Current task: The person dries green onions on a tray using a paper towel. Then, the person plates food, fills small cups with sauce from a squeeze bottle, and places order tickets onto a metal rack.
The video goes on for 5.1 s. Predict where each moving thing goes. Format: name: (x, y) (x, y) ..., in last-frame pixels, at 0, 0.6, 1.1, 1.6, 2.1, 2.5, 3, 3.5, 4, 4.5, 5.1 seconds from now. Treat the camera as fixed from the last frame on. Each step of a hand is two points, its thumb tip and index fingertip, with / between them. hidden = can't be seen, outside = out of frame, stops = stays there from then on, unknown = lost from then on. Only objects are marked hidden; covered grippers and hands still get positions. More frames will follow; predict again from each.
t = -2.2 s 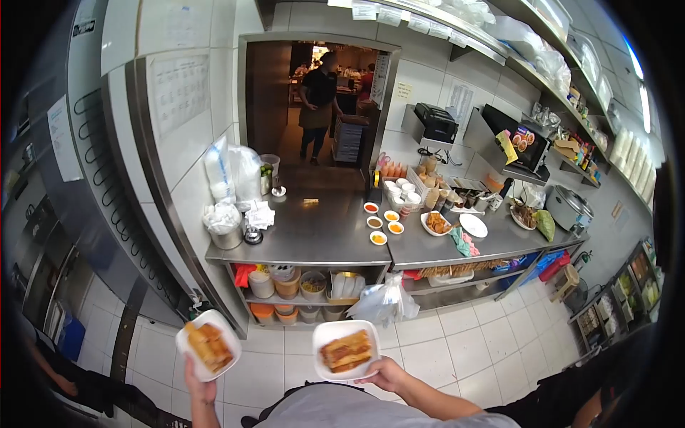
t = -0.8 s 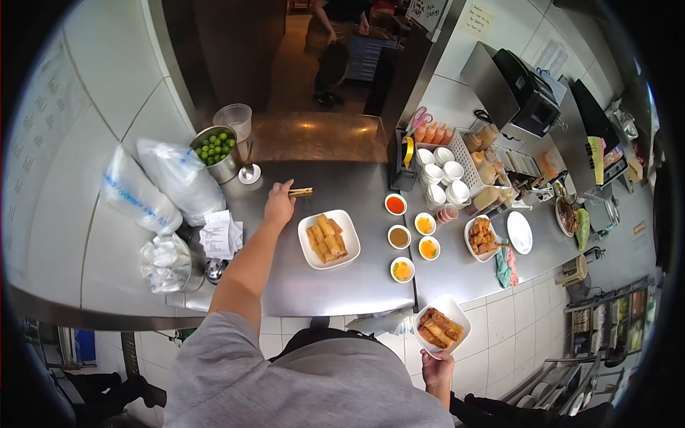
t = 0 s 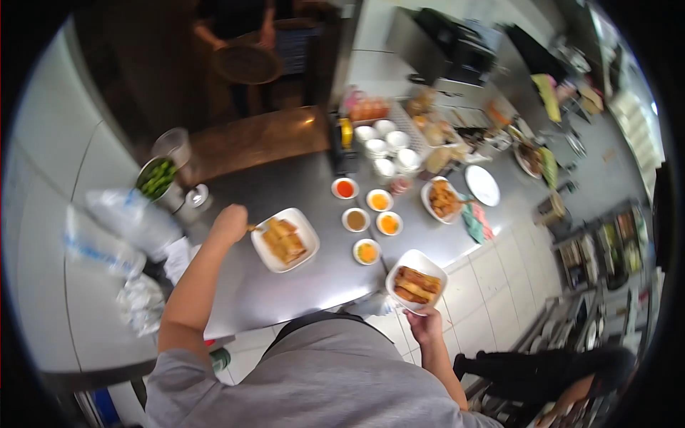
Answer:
white square plate of pale spring rolls: (285, 240) (285, 240) (285, 240) (285, 240) (285, 240) (285, 240) (285, 240) (285, 240) (285, 240) (285, 240) (252, 199)
white square plate of browned spring rolls: (416, 282) (426, 246) (426, 238) (426, 238) (426, 238) (426, 238) (426, 238) (426, 238) (426, 238) (427, 237) (352, 265)
wooden clothespin: (256, 228) (254, 222) (254, 222) (254, 222) (254, 222) (254, 222) (254, 222) (254, 222) (254, 222) (254, 222) (227, 180)
wooden clothespin: hidden hidden hidden hidden hidden hidden hidden hidden (467, 239) (452, 226) (367, 234)
white paper order ticket: hidden hidden hidden (308, 102) (150, 263) (181, 257) hidden hidden hidden hidden hidden
left hand: (241, 223)/(240, 223) (229, 203)/(212, 196) unknown
right hand: (420, 310)/(414, 298) (432, 265)/(426, 258) (457, 272)/(451, 276) (446, 271)/(442, 278) (436, 253)/(433, 258) (461, 259)/(457, 261) (426, 289)/(423, 276) (429, 273)/(428, 267) (476, 245)/(479, 244) (443, 255)/(441, 255) (380, 277)/(373, 271)

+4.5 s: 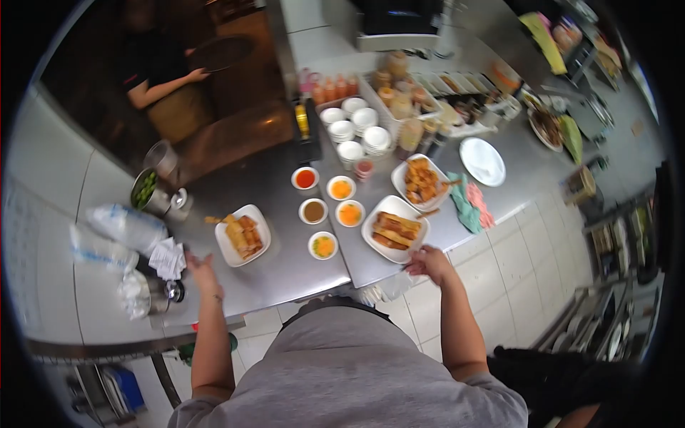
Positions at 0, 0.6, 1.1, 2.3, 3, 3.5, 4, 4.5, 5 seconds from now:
white square plate of pale spring rolls: (243, 235) (218, 198) (209, 183) stops
white square plate of browned spring rolls: (395, 229) (294, 262) (246, 229) stops
wooden clothespin: (214, 220) (196, 184) (188, 177) (188, 177) (188, 177) hidden hidden hidden hidden
wooden clothespin: (428, 214) (310, 229) (250, 199) stops
small white sauce cup: hidden hidden hidden (358, 111) (407, 146) (410, 148) (360, 178) (277, 254) (277, 248)
squeeze bottle of red sauce: hidden hidden hidden (471, 78) (434, 97) (451, 79) (401, 66) (393, 88) hidden
left hand: (209, 254)/(196, 247) (212, 220)/(215, 217) (241, 171)/(234, 158) (378, 115)/(344, 92) (423, 158)/(395, 114) (430, 159)/(394, 116) (384, 186)/(333, 155) (298, 258)/(252, 253) unknown
right hand: (413, 250)/(416, 249) (323, 276)/(321, 268) (297, 223)/(296, 213) (464, 74)/(468, 66) (435, 117)/(428, 112) (449, 100)/(450, 98) (404, 78)/(399, 56) (389, 96)/(387, 86) (400, 199)/(393, 182)

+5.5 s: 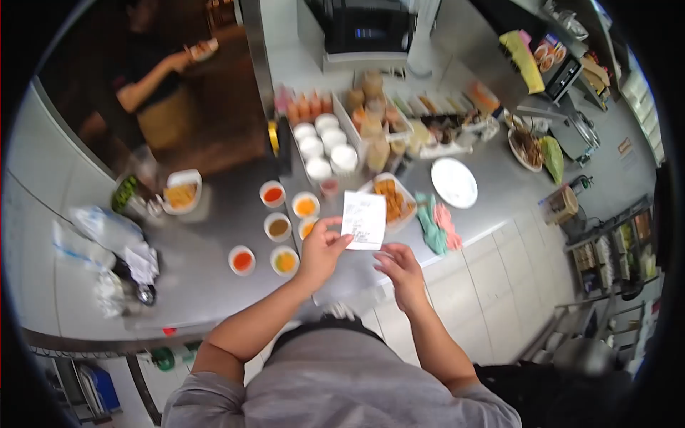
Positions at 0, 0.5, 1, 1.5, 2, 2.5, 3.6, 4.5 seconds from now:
white paper order ticket: (364, 220) (363, 255) (363, 256) (362, 255) (363, 258) hidden hidden hidden
left hand: (349, 236)/(338, 218) (360, 292)/(368, 271) unknown
right hand: (384, 261)/(390, 247) (382, 264)/(382, 258) (380, 261)/(377, 260) (367, 274)/(366, 272) (379, 257)/(382, 256) (380, 220)/(378, 206) unknown

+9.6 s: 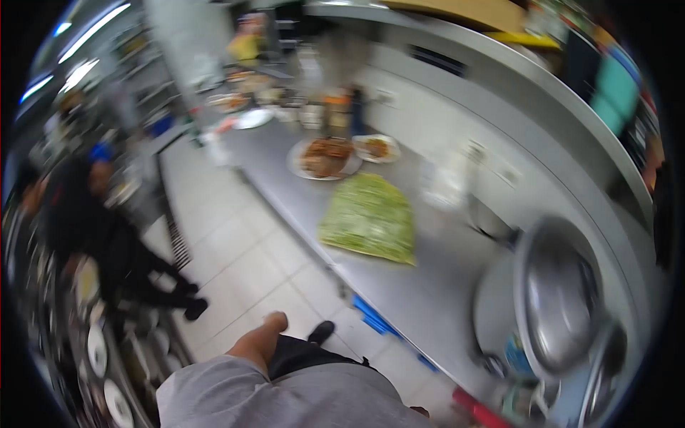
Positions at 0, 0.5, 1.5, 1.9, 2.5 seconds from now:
left hand: (286, 325)/(287, 324) (221, 359)/(221, 361) (171, 200)/(171, 205) (168, 132)/(169, 133) (158, 137)/(158, 142)
right hand: (405, 411)/(407, 408) (278, 265)/(278, 262) (166, 139)/(166, 140) (184, 117)/(185, 118) (163, 112)/(163, 113)

